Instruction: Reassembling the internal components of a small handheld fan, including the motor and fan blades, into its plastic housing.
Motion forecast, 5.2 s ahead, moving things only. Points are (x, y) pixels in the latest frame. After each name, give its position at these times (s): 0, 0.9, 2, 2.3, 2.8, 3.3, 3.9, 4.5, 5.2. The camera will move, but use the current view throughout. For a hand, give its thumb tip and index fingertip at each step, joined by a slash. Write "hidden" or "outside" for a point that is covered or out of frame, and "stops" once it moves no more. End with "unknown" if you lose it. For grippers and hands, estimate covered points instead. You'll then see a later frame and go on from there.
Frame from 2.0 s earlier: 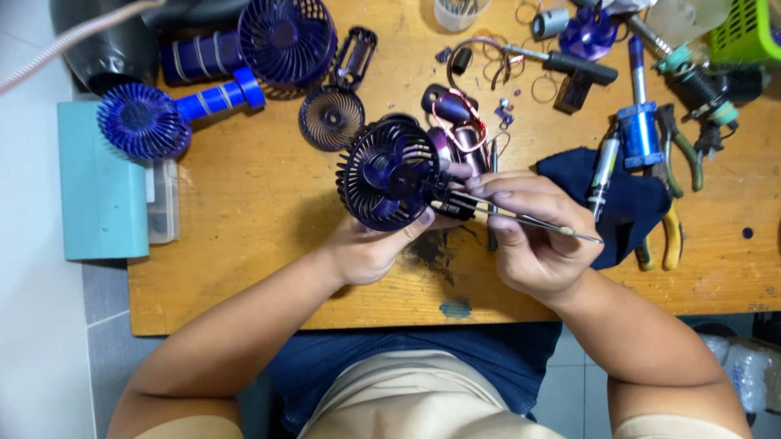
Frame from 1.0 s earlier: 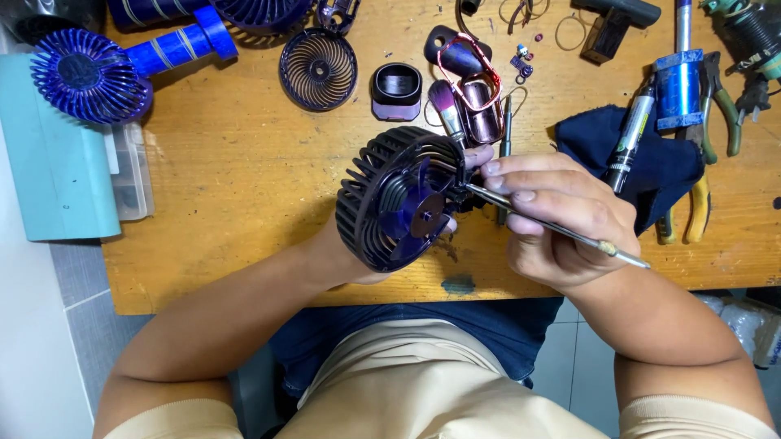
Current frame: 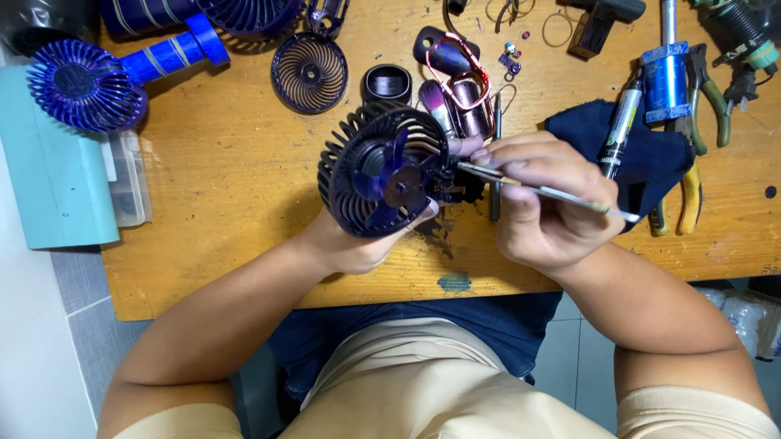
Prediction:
dark purple handheld fan assembly: (388, 172) (367, 87) (411, 115) (407, 105) (424, 113) (406, 142) (401, 126) stops
metal tweezers: (547, 193) (604, 28) (572, 106) (562, 131) (537, 137) (523, 148) (521, 143) (494, 202) (486, 191)
tiny blue and white switch: hidden hidden hidden (491, 119) (467, 146) (457, 158) (422, 150) (424, 159) (420, 157)
left hand: (438, 208)/(455, 162) (374, 136)/(405, 130) (383, 145)/(431, 159) (393, 143)/(425, 169) (414, 159)/(422, 192) (403, 166)/(365, 175) (415, 153)/(432, 137) (417, 160)/(432, 151) (410, 158)/(428, 153)
right hand: (509, 183)/(510, 172) (606, 39)/(592, 32) (550, 37)/(566, 66) (505, 113)/(485, 102) (481, 138)/(471, 135) (474, 146)/(462, 149) (529, 134)/(473, 111) (469, 198)/(445, 156) (466, 192)/(431, 155)

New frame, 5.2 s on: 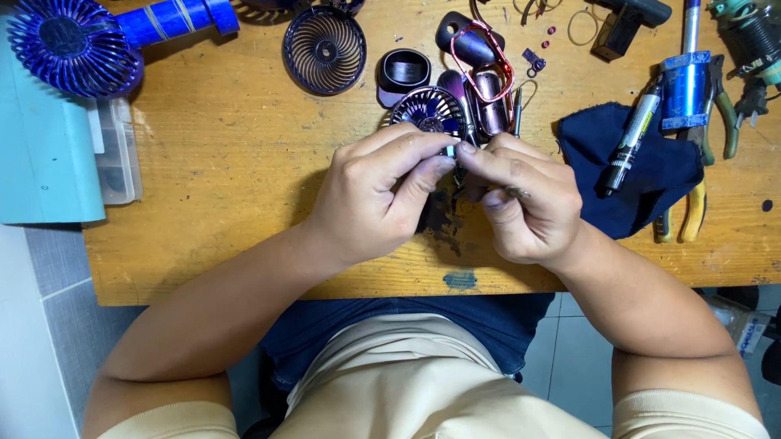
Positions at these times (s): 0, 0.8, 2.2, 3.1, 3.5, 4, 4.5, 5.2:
dark purple handheld fan assembly: (427, 113) (427, 113) (427, 113) (427, 113) (427, 113) (427, 113) (422, 140) (421, 118)
metal tweezers: (515, 191) (518, 180) hidden (592, 177) (564, 182) (564, 187) (574, 176) (575, 175)
tiny blue and white switch: (450, 151) (451, 150) (457, 160) (456, 151) (460, 161) (467, 165) (475, 155) (476, 155)
left hand: (440, 151)/(458, 147) (441, 147)/(460, 143) (448, 158)/(463, 152) (447, 159)/(461, 140) (451, 163)/(465, 150) (456, 171)/(472, 152) (404, 122)/(367, 101) (394, 128)/(401, 105)
right hand: (495, 190)/(456, 150) (506, 182)/(457, 152) (520, 205)/(471, 165) (598, 185)/(557, 140) (524, 182)/(533, 158) (524, 181)/(532, 165) (533, 170)/(538, 154) (535, 168)/(538, 152)

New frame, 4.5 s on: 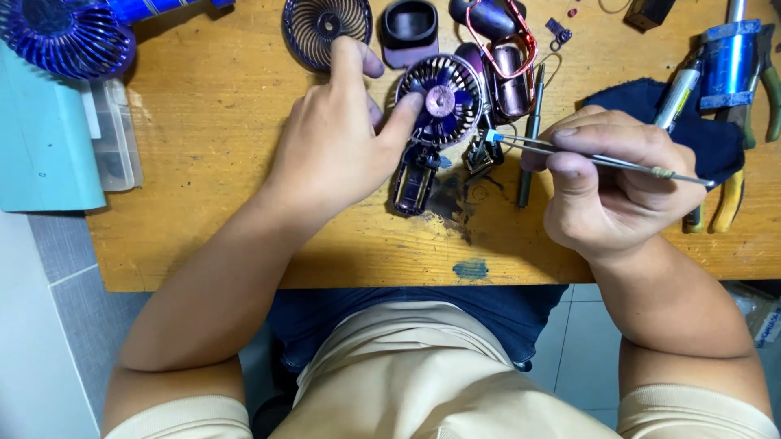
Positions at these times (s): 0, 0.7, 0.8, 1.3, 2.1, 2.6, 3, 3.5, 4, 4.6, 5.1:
dark purple handheld fan assembly: (433, 119) (432, 95) (437, 92) (427, 85) (440, 82) (439, 87) (440, 88) (445, 90) (453, 97) stops
metal tweezers: (603, 160) (605, 160) (608, 163) (605, 164) (595, 163) (593, 170) (587, 174) (587, 177) stops
left hand: (414, 99)/(373, 76) (403, 106)/(411, 80) (406, 108)/(419, 94) (396, 95)/(405, 63) (449, 135)/(388, 14) (455, 143)/(395, 19) (458, 145)/(395, 21) (463, 155)/(400, 23) (470, 159)/(411, 29) (465, 157)/(401, 27) (465, 158)/(406, 31)
right hand: (556, 153)/(562, 135) (558, 151)/(563, 133) (560, 150)/(567, 138) (558, 150)/(559, 136) (550, 147)/(560, 135) (547, 150)/(554, 138) (542, 155)/(551, 143) (543, 153)/(553, 144) (542, 159)/(551, 147) (547, 160)/(559, 144) (545, 159)/(553, 146)

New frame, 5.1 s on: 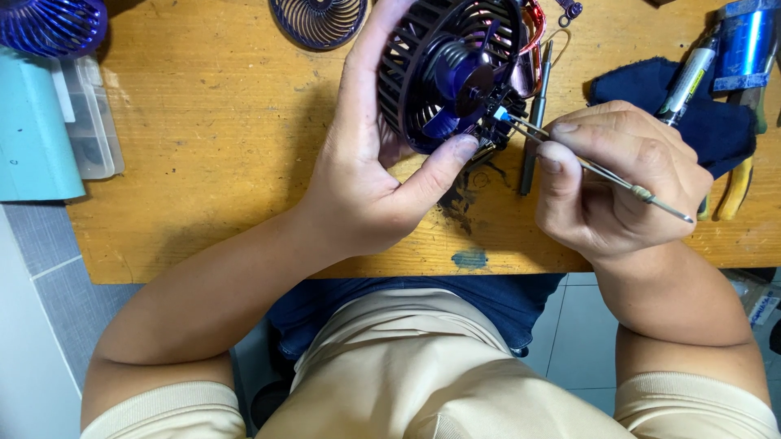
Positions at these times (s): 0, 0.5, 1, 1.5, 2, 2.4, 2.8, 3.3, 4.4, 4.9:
dark purple handheld fan assembly: (451, 76) (453, 78) (452, 80) (455, 83) (448, 83) (441, 82) (450, 91) (454, 96) (446, 60) (473, 77)
metal tweezers: (599, 169) (597, 171) (597, 172) (595, 174) (595, 177) (609, 172) (598, 176) (594, 178) (581, 169) (565, 177)
left hand: (469, 144)/(405, 3) (469, 144)/(405, 3) (471, 148)/(407, 5) (474, 151)/(415, 7) (472, 149)/(399, 3) (468, 138)/(395, 8) (472, 145)/(398, 10) (473, 154)/(406, 16) (459, 125)/outside (459, 135)/outside
right hand: (554, 144)/(563, 131) (548, 144)/(557, 134) (550, 146)/(559, 133) (546, 149)/(556, 136) (544, 153)/(554, 137) (557, 150)/(571, 133) (547, 150)/(558, 134) (543, 152)/(551, 140) (540, 153)/(544, 137) (512, 151)/(524, 141)

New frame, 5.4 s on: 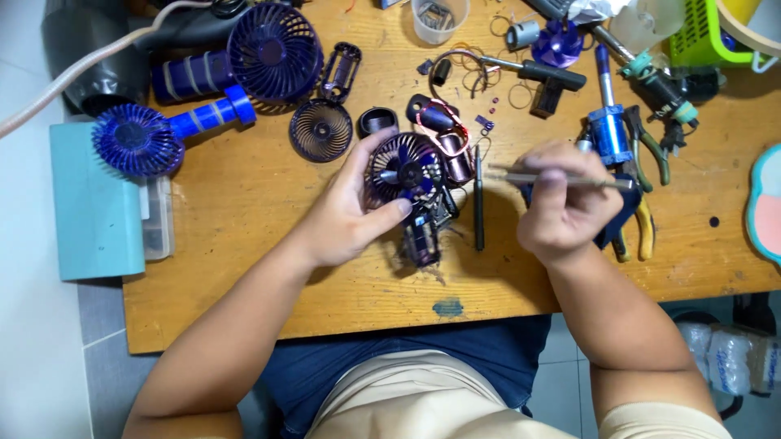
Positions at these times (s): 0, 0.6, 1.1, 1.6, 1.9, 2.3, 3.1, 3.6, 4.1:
metal tweezers: (559, 179) (551, 107) (512, 105) (496, 118) (494, 121) (491, 127) (484, 139) hidden hidden
tiny blue and white switch: (419, 221) (402, 235) (407, 224) stops
left hand: (402, 208)/(390, 129) (395, 220)/(396, 151) (398, 209)/(392, 143) (394, 196)/(382, 146) (392, 190)/(368, 165) (381, 171)/(364, 164) (413, 192)/(410, 173) (407, 195)/(408, 179) (432, 267)/(432, 259)
right hand: (554, 175)/(532, 169) (530, 101)/(520, 86) (505, 111)/(506, 104) (489, 121)/(497, 106) (490, 122)/(498, 122) unknown

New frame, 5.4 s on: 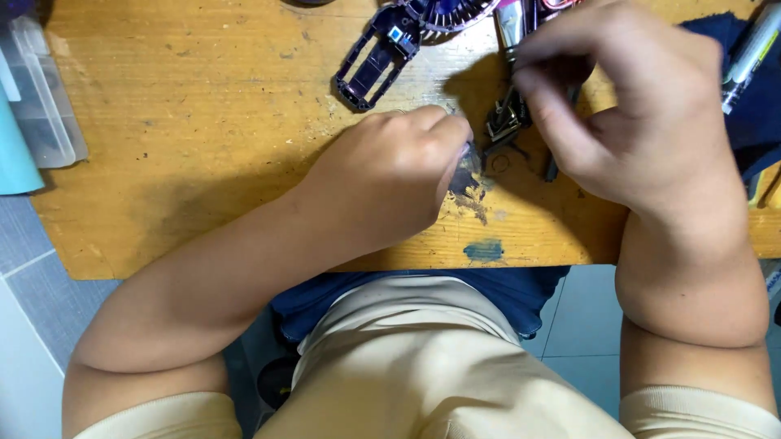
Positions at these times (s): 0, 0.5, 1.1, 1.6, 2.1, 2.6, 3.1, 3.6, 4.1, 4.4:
navy blue cloth: (744, 98) (744, 98) (706, 38) outside (540, 25) (523, 29) (486, 30) (435, 94) (437, 88) (441, 135)
small dark purple ring: hidden hidden hidden hidden (434, 78) (483, 85) (498, 222) hidden hidden hidden
left hand: (422, 158)/(437, 164) (440, 157)/(412, 160) (471, 117)/(466, 123) (480, 101)/(498, 79) (434, 131)/(438, 78) (482, 117)/(478, 75) (512, 263)/(521, 227) (460, 107)/(477, 93) (435, 107)/(476, 63) (417, 99)/(484, 64)
right hand: (531, 62)/(538, 52) (453, 90)/(449, 83) (689, 81)/(694, 68) outside (705, 23)/(673, 14) (677, 54)/(651, 39) (647, 2)/outside (492, 150)/(490, 98) (501, 164)/(506, 132) (569, 119)/(514, 109)

